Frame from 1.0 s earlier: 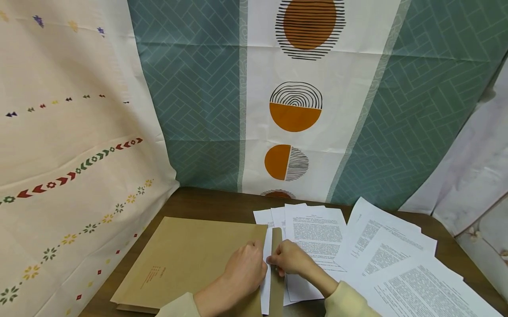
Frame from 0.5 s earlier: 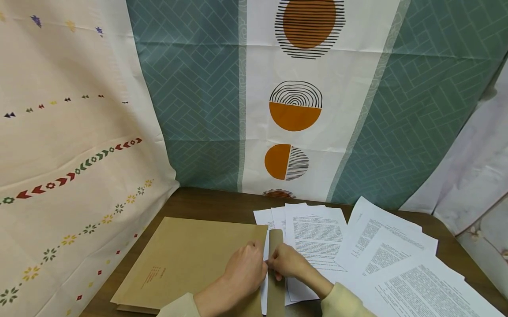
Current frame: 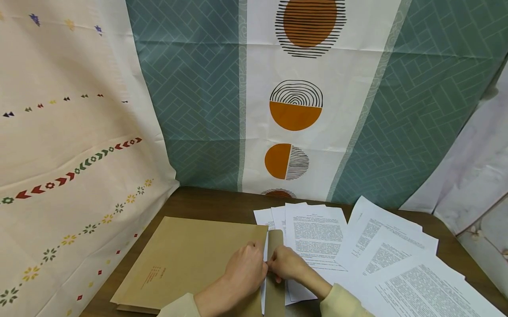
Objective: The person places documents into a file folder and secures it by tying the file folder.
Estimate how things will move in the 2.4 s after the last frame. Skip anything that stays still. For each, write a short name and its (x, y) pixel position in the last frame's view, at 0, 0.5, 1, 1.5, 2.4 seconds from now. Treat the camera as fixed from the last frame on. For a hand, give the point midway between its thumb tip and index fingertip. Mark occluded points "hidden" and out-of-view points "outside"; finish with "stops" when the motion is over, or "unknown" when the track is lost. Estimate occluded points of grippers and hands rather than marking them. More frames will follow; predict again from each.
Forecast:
white printed sheet: (264, 269) (264, 269) (264, 255) stops
right hand: (268, 272) (266, 273) (274, 269) (308, 268) (402, 264)

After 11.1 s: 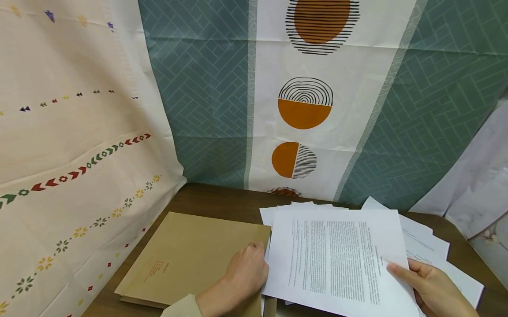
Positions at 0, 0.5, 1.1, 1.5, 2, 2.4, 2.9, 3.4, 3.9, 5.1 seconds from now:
white printed sheet: (337, 260) (330, 274) (326, 275) (314, 276) (304, 277) (299, 277) (294, 277) (290, 276) (288, 276) (282, 275)
right hand: (386, 262) (382, 273) (376, 277) (360, 279) (347, 288) (340, 288) (332, 290) (325, 292) (319, 290) (300, 285)

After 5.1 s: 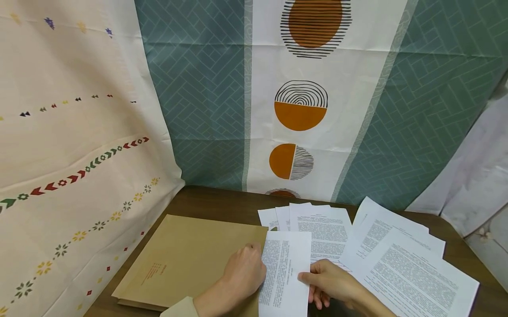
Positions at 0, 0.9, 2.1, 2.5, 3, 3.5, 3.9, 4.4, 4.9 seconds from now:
white printed sheet: (280, 275) (277, 274) (271, 272) (268, 272) (268, 272) (269, 272) (267, 273) stops
right hand: (299, 284) (294, 276) (277, 267) (272, 263) (272, 269) (272, 275) (269, 277) (263, 276) (263, 274)

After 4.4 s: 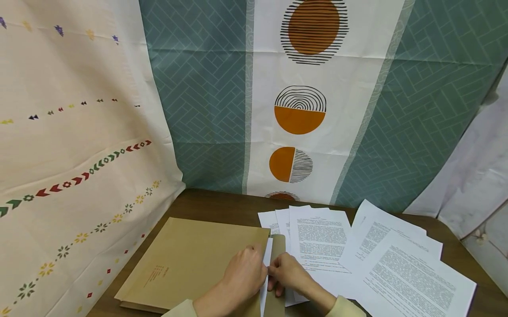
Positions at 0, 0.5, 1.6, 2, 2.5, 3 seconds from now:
white printed sheet: (266, 273) (265, 271) (265, 271) (266, 257) stops
right hand: (264, 277) (263, 276) (264, 274) (272, 271) (309, 260) (357, 249)

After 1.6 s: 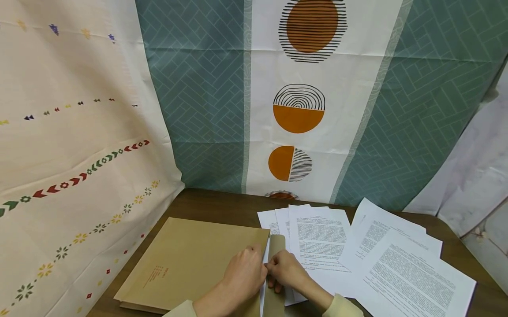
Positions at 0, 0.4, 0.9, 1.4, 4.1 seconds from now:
white printed sheet: (264, 270) (266, 256) stops
right hand: (264, 274) (271, 271) (309, 259) (356, 248) unknown

